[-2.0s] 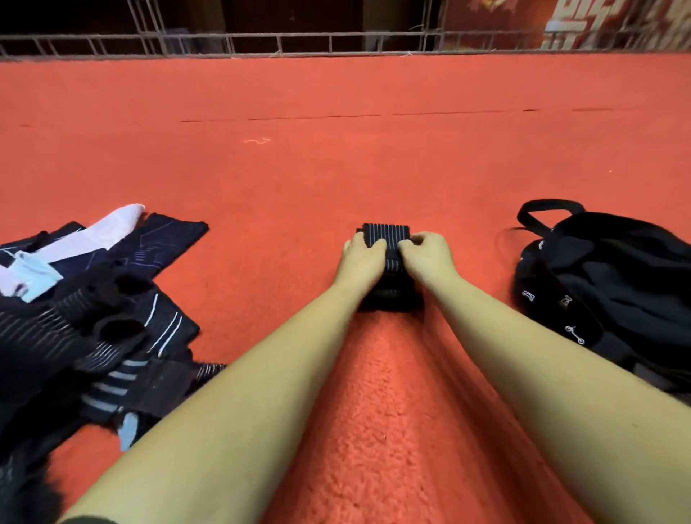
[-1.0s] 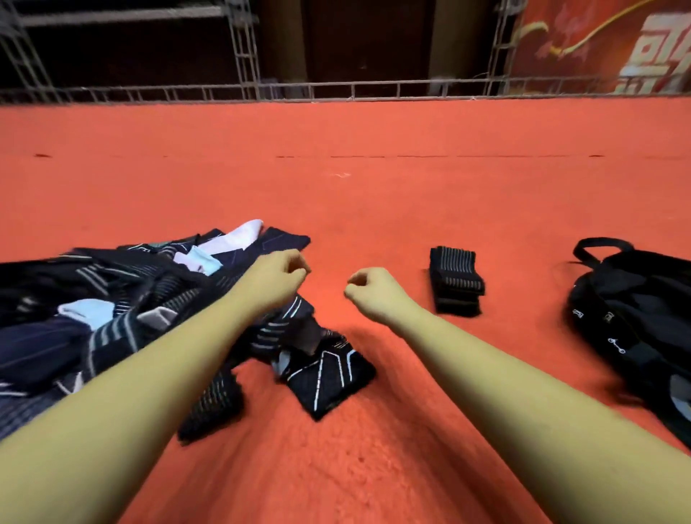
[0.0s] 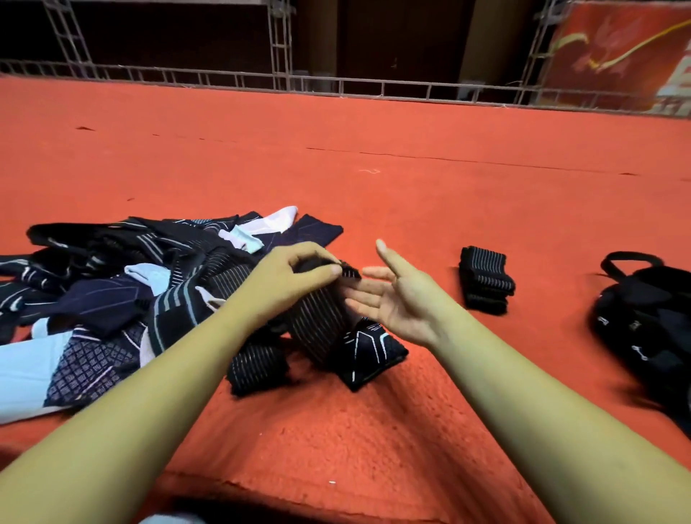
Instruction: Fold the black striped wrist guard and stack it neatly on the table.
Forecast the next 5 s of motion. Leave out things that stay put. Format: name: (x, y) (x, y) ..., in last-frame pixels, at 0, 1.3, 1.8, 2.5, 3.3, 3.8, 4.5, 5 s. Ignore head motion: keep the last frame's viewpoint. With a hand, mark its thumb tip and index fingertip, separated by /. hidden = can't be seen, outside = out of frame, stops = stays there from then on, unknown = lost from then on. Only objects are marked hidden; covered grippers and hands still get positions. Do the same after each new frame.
black striped wrist guard: (320, 308) (357, 402) (389, 432) (413, 451) (447, 390) (410, 451) (441, 421) (470, 413)
left hand: (340, 271)/(341, 269) (327, 353)/(325, 362) (333, 364)/(326, 377) (401, 410)/(411, 413) (433, 380)/(423, 376) (423, 405)/(421, 413) (374, 406)/(358, 403) (445, 425)/(450, 393)
right hand: (369, 249)/(359, 270) (371, 401)/(367, 413) (422, 413)/(409, 414) (424, 416)/(427, 429) (508, 344)/(511, 350) (415, 435)/(409, 410) (497, 411)/(518, 422) (478, 419)/(473, 398)

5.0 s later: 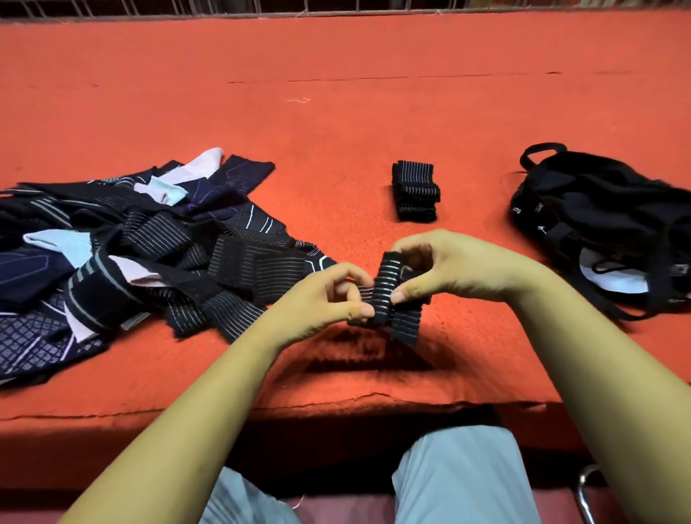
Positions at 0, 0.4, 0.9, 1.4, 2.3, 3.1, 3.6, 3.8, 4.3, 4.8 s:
black striped wrist guard: (389, 300) (387, 307) (394, 315) (384, 301) (371, 299) (358, 347) (360, 347) (360, 347) (376, 335) (360, 334)
left hand: (371, 316)/(374, 289) (372, 320)/(349, 318) (394, 318)/(402, 279) (375, 293)/(378, 282) (359, 318)/(372, 316) (326, 302)/(353, 306) (334, 302)/(360, 302) (358, 320)/(365, 306) (371, 331)/(377, 318) (336, 299)/(361, 299)
right hand: (391, 300)/(389, 286) (397, 282)/(389, 265) (391, 285)/(388, 251) (398, 249)/(406, 247) (405, 196)/(411, 193) (368, 331)/(362, 321) (371, 324)/(366, 315) (375, 327)/(366, 321) (380, 268)/(382, 250) (387, 324)/(379, 306)

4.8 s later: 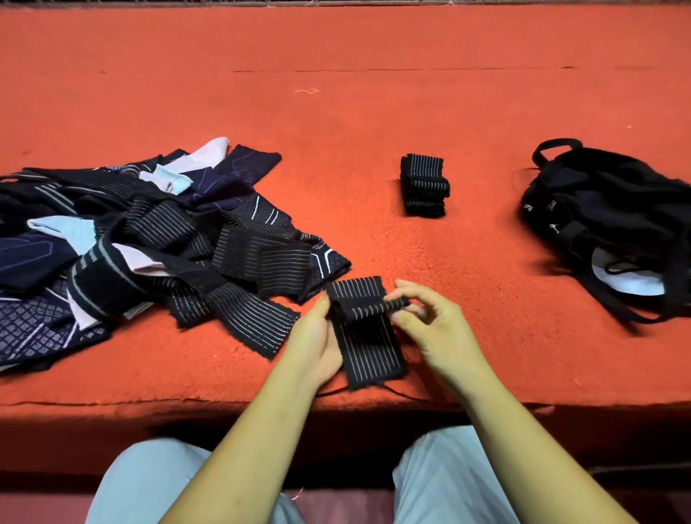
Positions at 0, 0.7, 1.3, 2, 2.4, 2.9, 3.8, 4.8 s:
black striped wrist guard: (365, 330) (368, 313) (390, 235) (372, 184) (371, 192) stops
black striped wrist guard: (263, 261) (263, 261) (263, 261) (263, 261) (263, 261) (263, 261) (272, 262) (322, 306)
left hand: (341, 293)/(366, 294) (362, 285)/(365, 278) (381, 227)/(382, 219) (362, 182)/(359, 179) (356, 183)/(351, 178) (267, 181)/(270, 187) (258, 252)/(251, 249) (300, 267)/(317, 264)
right hand: (392, 320)/(385, 302) (389, 303)/(389, 305) (402, 250)/(400, 253) (383, 202)/(391, 202) (389, 211)/(391, 200) (315, 225)/(312, 218) (291, 253)/(285, 247) (335, 272)/(335, 278)

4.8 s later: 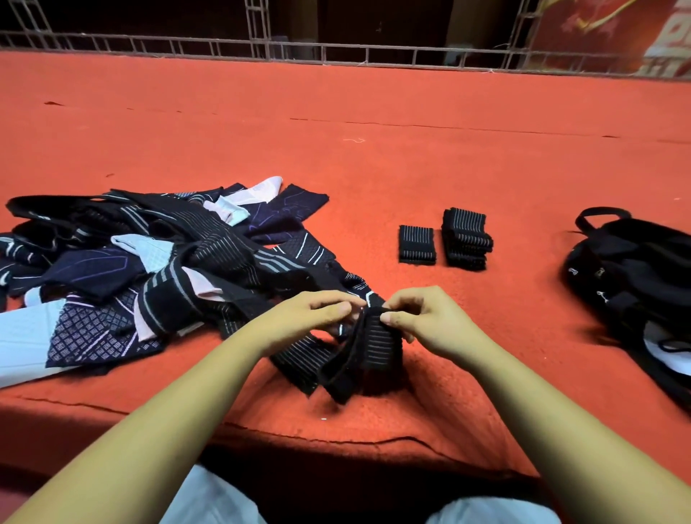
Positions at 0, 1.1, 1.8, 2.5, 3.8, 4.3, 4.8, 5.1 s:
black striped wrist guard: (367, 348) (380, 345) (395, 324) (407, 337) (398, 377) (395, 380) (399, 391) (393, 391)
left hand: (354, 308)/(367, 306) (356, 320)/(349, 320) (380, 264)/(371, 258) (403, 359)/(414, 342) (377, 346)/(394, 343) (390, 349)/(398, 342) (396, 362)/(410, 348) (389, 359)/(404, 346)
right hand: (384, 316)/(384, 322) (416, 348)/(413, 346) (397, 277)/(393, 268) (449, 235)/(453, 229) (408, 356)/(411, 348) (412, 367)/(407, 356) (416, 332)/(425, 325) (395, 383)/(390, 348)

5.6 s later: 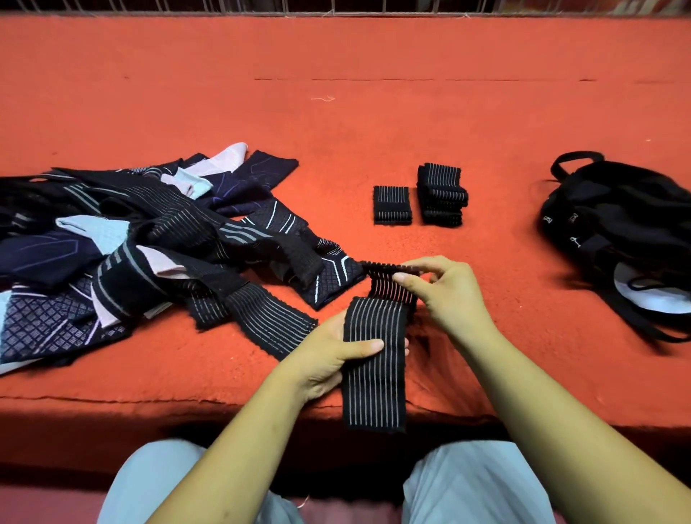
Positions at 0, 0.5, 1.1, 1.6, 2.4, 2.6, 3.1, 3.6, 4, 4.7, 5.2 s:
black striped wrist guard: (377, 340) (376, 354) (377, 355) (385, 331) (371, 317) (372, 317) (384, 266) (392, 191) (393, 189) (389, 196) (389, 196)
black striped wrist guard: (262, 318) (262, 318) (262, 318) (262, 318) (262, 318) (262, 318) (262, 318) (262, 318) (262, 318) (262, 318) (247, 317)
left hand: (385, 346)/(388, 320) (364, 326)/(381, 308) (374, 317)/(386, 306) (373, 322)/(388, 326) (359, 289)/(368, 287) (367, 291)/(369, 286) (367, 235)/(374, 234) (375, 181)/(376, 176) (383, 183)/(380, 176) (313, 169)/(317, 168) (255, 291)/(255, 270)
right hand: (397, 276)/(399, 270) (389, 317)/(380, 307) (397, 296)/(407, 293) (396, 260)/(401, 255) (384, 359)/(381, 334) (381, 332)/(388, 330) (395, 294)/(395, 294) (402, 214)/(399, 219) (403, 207)/(406, 211) (367, 219)/(366, 219) (270, 310)/(286, 299)

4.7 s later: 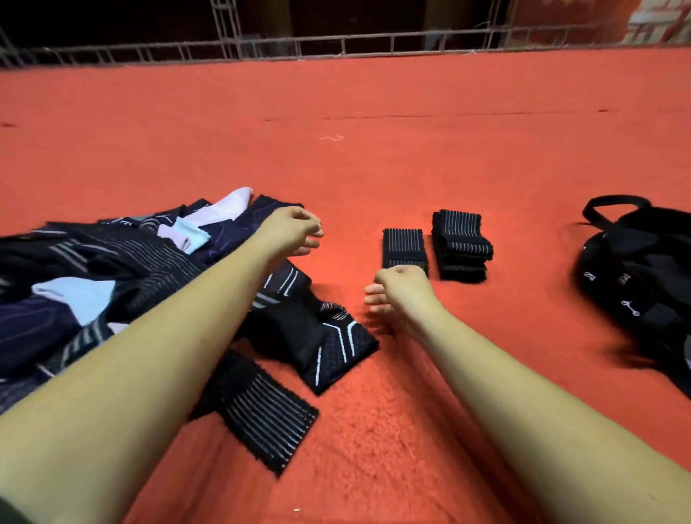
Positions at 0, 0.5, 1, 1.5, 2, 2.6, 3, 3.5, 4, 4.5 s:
black striped wrist guard: (259, 408) (252, 416) (255, 416) (273, 397) (344, 393) (350, 368) (364, 353) (393, 424) (363, 374) (399, 368)
left hand: (316, 226)/(320, 226) (245, 373)/(248, 344) (243, 393)/(265, 370) (262, 396)/(263, 360) (316, 386)/(299, 376) (265, 321)/(275, 321) (264, 325)/(251, 307) (365, 403)/(339, 392) (390, 399)/(378, 337) (411, 405)/(454, 406)
right hand: (378, 282)/(375, 284) (262, 398)/(281, 383) (267, 413)/(298, 374) (317, 388)/(338, 370) (341, 421)/(331, 360) (414, 388)/(431, 387) (446, 391)/(453, 382) (436, 428)/(430, 412) (435, 263)/(423, 253) (439, 221)/(430, 212)

